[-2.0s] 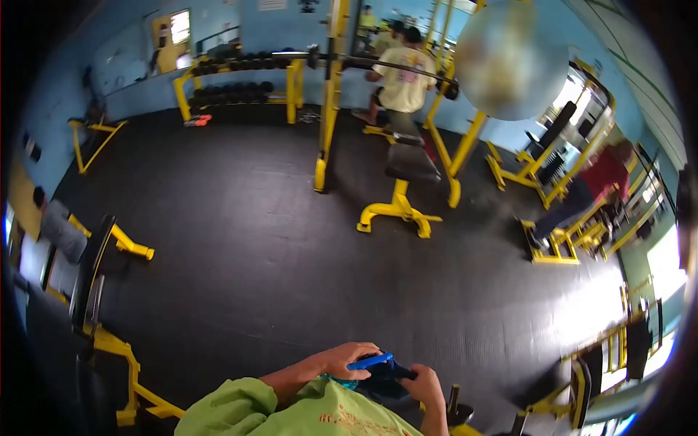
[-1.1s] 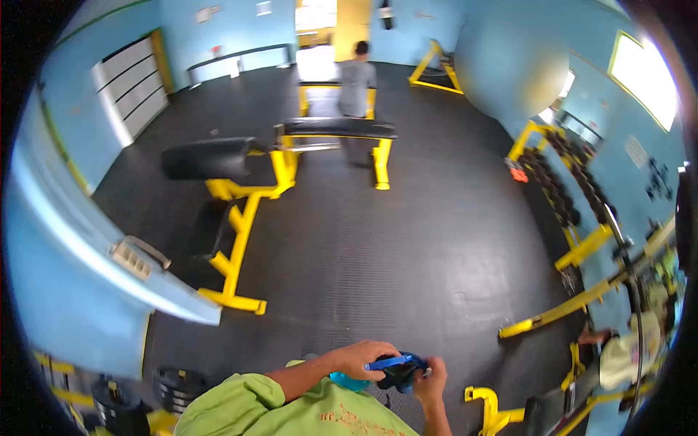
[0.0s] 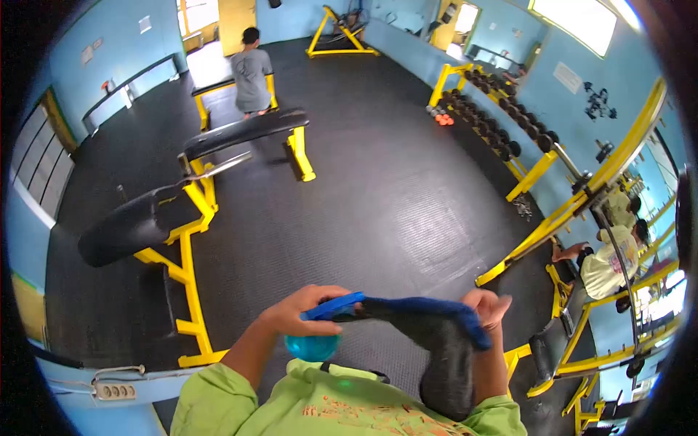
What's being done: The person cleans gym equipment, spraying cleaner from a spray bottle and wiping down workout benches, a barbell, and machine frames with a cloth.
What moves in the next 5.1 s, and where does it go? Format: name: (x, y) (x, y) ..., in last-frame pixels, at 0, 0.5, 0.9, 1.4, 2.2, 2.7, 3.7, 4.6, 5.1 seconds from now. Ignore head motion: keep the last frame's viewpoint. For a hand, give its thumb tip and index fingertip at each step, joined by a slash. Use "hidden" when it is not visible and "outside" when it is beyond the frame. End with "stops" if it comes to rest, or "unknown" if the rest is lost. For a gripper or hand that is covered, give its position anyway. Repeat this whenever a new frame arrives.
blue spray bottle: (317, 332) (271, 335) (307, 291) (361, 190) (377, 107) (392, 74) (381, 45) (358, 32) (340, 26)
blue and grey cloth: (442, 338) (356, 312) (373, 244) (413, 176) (422, 126) (420, 68) (396, 37) (373, 28) (346, 15)
left hand: (340, 335)/(358, 307) (292, 328)/(303, 302) (326, 281)/(329, 256) (371, 187)/(368, 177) (386, 106)/(384, 102) (397, 73)/(394, 71) (383, 44)/(380, 43) (359, 32)/(357, 31) (340, 27)/(336, 26)
right hand: (482, 302)/(460, 318) (361, 323)/(355, 309) (366, 250)/(359, 239) (404, 181)/(399, 174) (413, 124)/(416, 123) (414, 68)/(414, 65) (395, 35)/(392, 37) (368, 28)/(369, 29) (345, 16)/(343, 15)

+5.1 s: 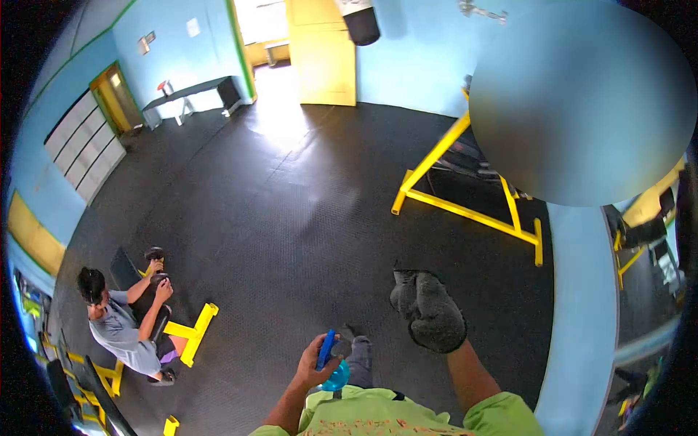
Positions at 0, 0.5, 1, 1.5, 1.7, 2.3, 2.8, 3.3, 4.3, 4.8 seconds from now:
blue spray bottle: (332, 366) (327, 207) (288, 147) (233, 115) (222, 113) (185, 118) (146, 127) (126, 139) (89, 173) (80, 189)
blue and grey cloth: (430, 312) (388, 178) (313, 118) (254, 105) (233, 93) (182, 106) (161, 127) (128, 144) (102, 177) (80, 194)
left hand: (340, 360)/(333, 337) (337, 200)/(337, 186) (294, 142)/(284, 139) (238, 110)/(233, 106) (226, 109)/(224, 104) (186, 115)/(182, 115) (147, 124)/(146, 124) (128, 135)/(126, 136) (90, 170)/(90, 171) (80, 186)/(80, 185)
right hand: (410, 319)/(414, 300) (372, 175)/(372, 175) (306, 123)/(299, 122) (248, 108)/(248, 107) (228, 98)/(229, 97) (184, 109)/(177, 113) (173, 131)/(173, 133) (131, 152)/(131, 156) (104, 174)/(103, 178) (85, 197)/(85, 201)

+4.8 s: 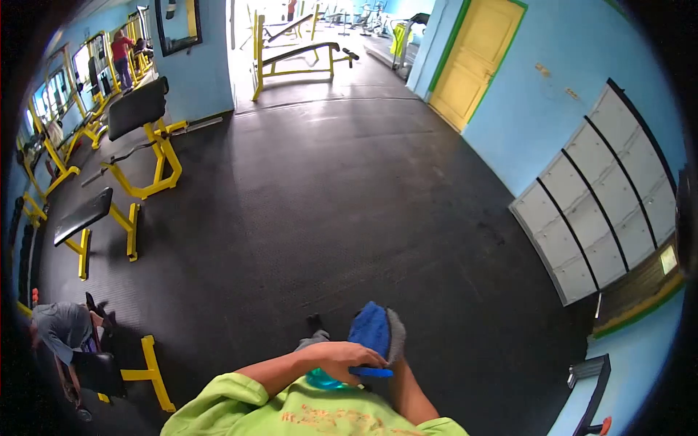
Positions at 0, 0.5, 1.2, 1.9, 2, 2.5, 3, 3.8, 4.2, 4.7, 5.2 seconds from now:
blue spray bottle: (333, 378) (355, 224) (378, 122) (362, 76) (358, 72) (344, 57) (338, 45) (333, 34) (332, 26) (334, 26) (338, 25)
blue and grey cloth: (376, 331) (412, 224) (388, 109) (378, 86) (375, 75) (357, 49) (356, 42) (344, 26) (344, 20) (336, 25) (338, 22)
left hand: (356, 382)/(383, 369) (369, 233)/(394, 236) (388, 118)/(393, 112) (368, 75)/(368, 74) (362, 72)/(361, 70) (346, 57)/(344, 55) (342, 45)/(341, 44) (336, 34)/(334, 34) (334, 27)/(336, 25) stops
right hand: (375, 335)/(367, 327) (433, 234)/(424, 228) (395, 106)/(381, 110) (383, 84)/(376, 85) (380, 75)/(373, 76) (360, 50)/(357, 49) (359, 42)/(356, 42) (349, 25)/(344, 25) (347, 20)/(343, 19) (336, 24)/(332, 26) (337, 21)/(336, 21)

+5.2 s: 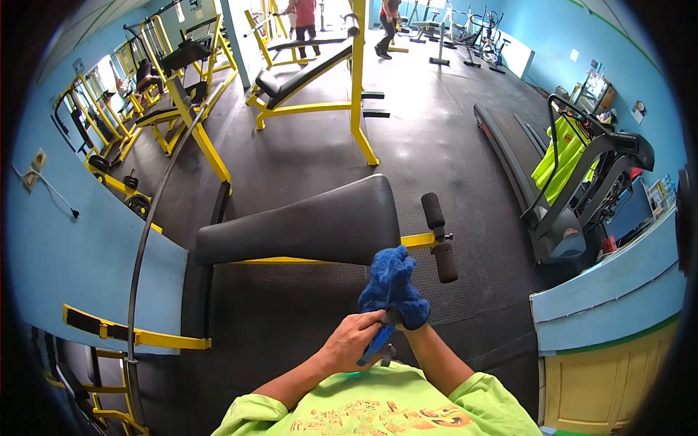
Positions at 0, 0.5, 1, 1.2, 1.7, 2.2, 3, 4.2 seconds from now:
blue spray bottle: (371, 351) (379, 352) (343, 317) (357, 296) (364, 258) (359, 233) (362, 223) (349, 223)
blue and grey cloth: (393, 288) (409, 283) (450, 293) (455, 287) (400, 262) (385, 245) (387, 230) (389, 240)
left hand: (379, 353)/(386, 325) (386, 356)/(403, 329) (358, 307)/(359, 292) (373, 290)/(373, 275) (373, 260)/(376, 249) (364, 238)/(371, 231) (366, 226)/(372, 220) (357, 225)/(360, 221)
right hand: (383, 300)/(382, 274) (387, 270)/(392, 262) (440, 282)/(444, 288) (447, 276)/(449, 280) (401, 251)/(403, 251) (390, 249)/(398, 251) (398, 211)/(397, 223) (400, 224)/(396, 229)

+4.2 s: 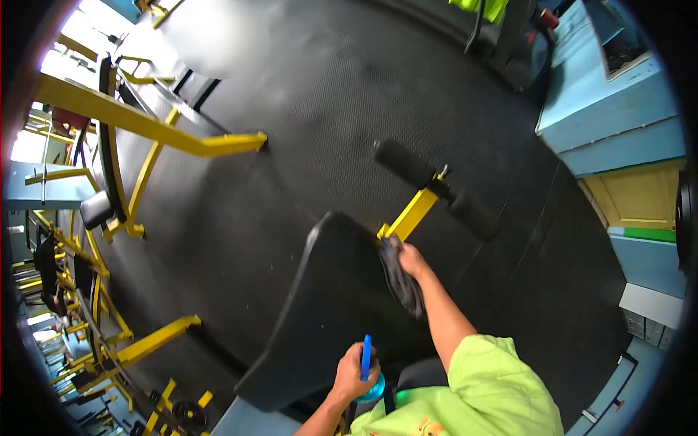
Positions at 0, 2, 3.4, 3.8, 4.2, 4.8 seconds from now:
blue spray bottle: (369, 376) (349, 332) (351, 361) (352, 359) (351, 353) (351, 351)
blue and grey cloth: (399, 276) (366, 234) (410, 315) (433, 306) (441, 313) (444, 342)
left hand: (377, 364)/(371, 349) (352, 327)/(340, 313) (355, 357)/(342, 348) (356, 357)/(344, 348) (351, 353)/(339, 346) (348, 347)/(342, 342)
right hand: (393, 243)/(389, 244) (354, 225)/(347, 229) (392, 314)/(413, 292) (433, 292)/(438, 284) (445, 288)/(440, 292) (447, 341)/(443, 330)

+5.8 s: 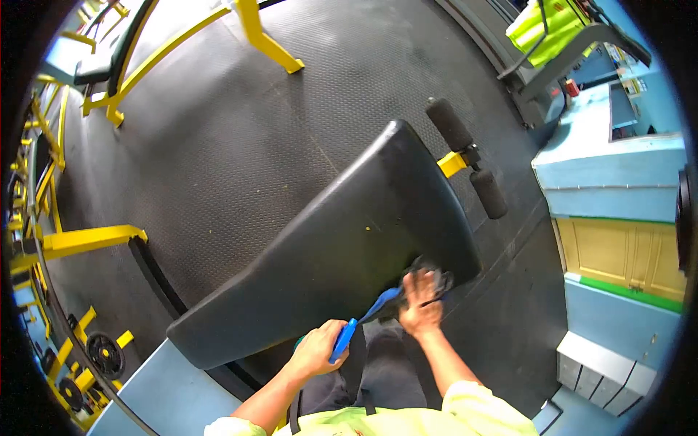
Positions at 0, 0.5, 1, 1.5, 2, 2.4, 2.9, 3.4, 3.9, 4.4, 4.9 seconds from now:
blue spray bottle: (330, 347) (342, 373) (320, 351) (332, 346) (339, 342) (334, 352) (325, 376) (303, 388) (294, 386) (292, 380) (300, 378)
blue and grey cloth: (412, 289) (409, 266) (394, 260) (373, 238) (351, 197) (311, 214) (325, 263) (338, 292) (314, 323) (288, 281) (261, 275)
left hand: (347, 350)/(346, 326) (358, 369)/(357, 348) (332, 342)/(328, 322) (340, 334)/(331, 316) (343, 326)/(329, 312) (336, 338)/(322, 327) (328, 364)/(317, 351) (307, 379)/(298, 366) (297, 376)/(288, 362) (294, 370)/(284, 357) (298, 365)/(291, 355)
right hand: (401, 305)/(406, 276) (403, 271)/(401, 242) (389, 259)/(383, 229) (368, 237)/(351, 208) (341, 190)/(346, 157) (325, 229)/(303, 207) (303, 291)/(296, 251) (333, 308)/(313, 288) (317, 337)/(294, 326) (289, 285)/(263, 276) (241, 272)/(255, 262)

